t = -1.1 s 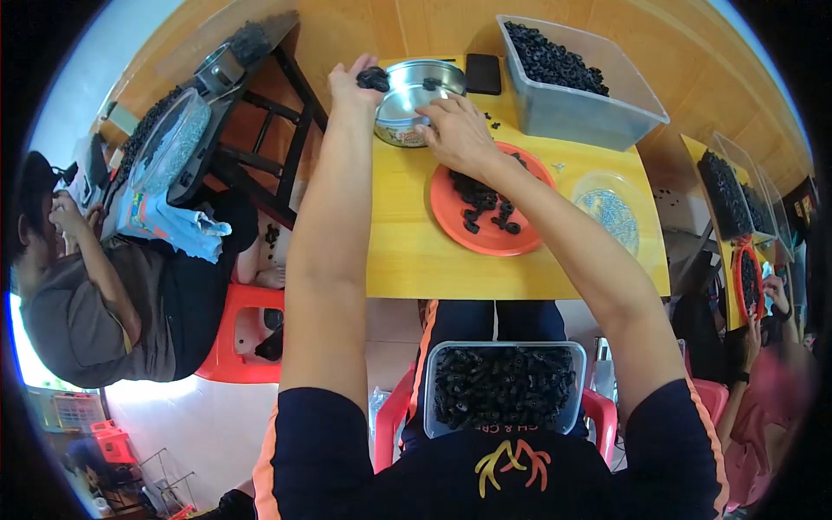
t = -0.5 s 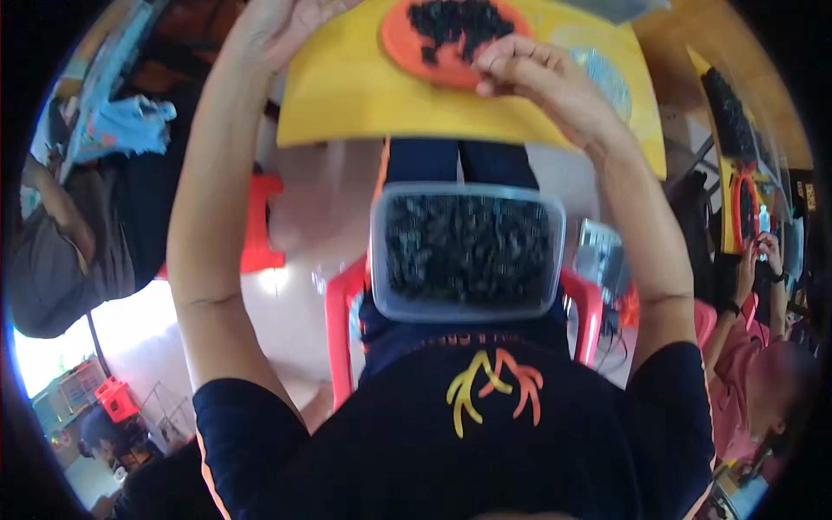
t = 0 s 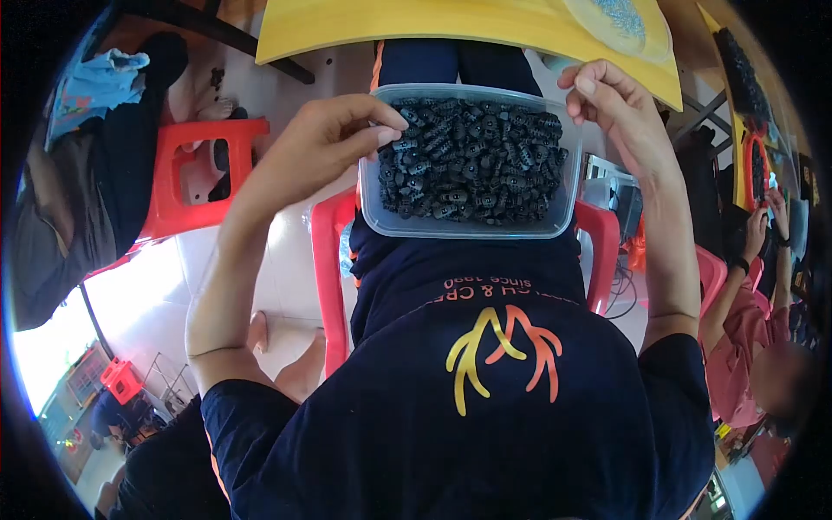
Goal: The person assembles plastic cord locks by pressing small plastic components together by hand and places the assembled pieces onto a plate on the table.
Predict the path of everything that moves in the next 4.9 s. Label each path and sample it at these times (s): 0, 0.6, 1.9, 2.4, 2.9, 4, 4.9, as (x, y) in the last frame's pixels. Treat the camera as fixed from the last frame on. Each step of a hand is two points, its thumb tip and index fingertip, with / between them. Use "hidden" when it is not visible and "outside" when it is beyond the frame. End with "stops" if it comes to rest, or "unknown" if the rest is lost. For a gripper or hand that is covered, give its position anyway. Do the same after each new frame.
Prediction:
black plastic cord lock: hidden hidden hidden hidden hidden (465, 134) (478, 214)
left hand: (388, 133)/(399, 126) (453, 156)/(456, 145) (489, 187)/(488, 181) unknown
right hand: (582, 81)/(570, 89) (533, 164)/(528, 162) (506, 184)/(521, 185) (493, 145)/(491, 131) (468, 149)/(463, 136) (483, 145)/(487, 134) (492, 217)/(511, 204)

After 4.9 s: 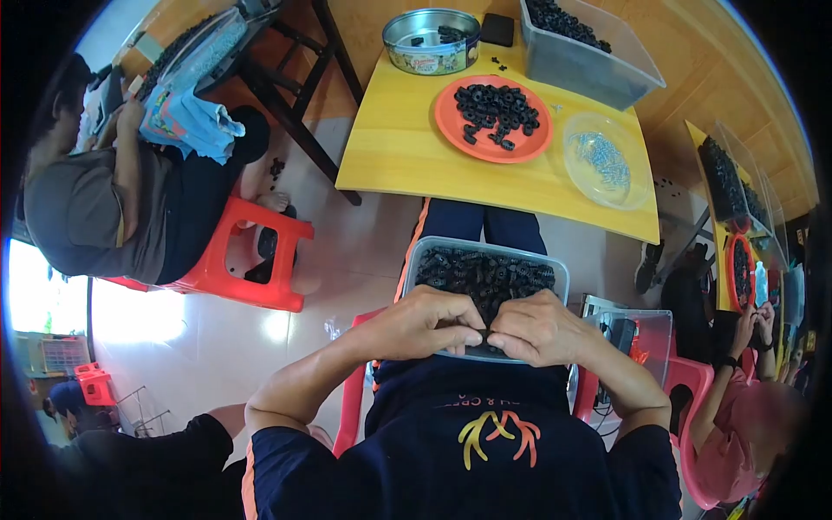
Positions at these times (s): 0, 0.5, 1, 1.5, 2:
black plastic cord lock: hidden hidden hidden (454, 304) (472, 292)

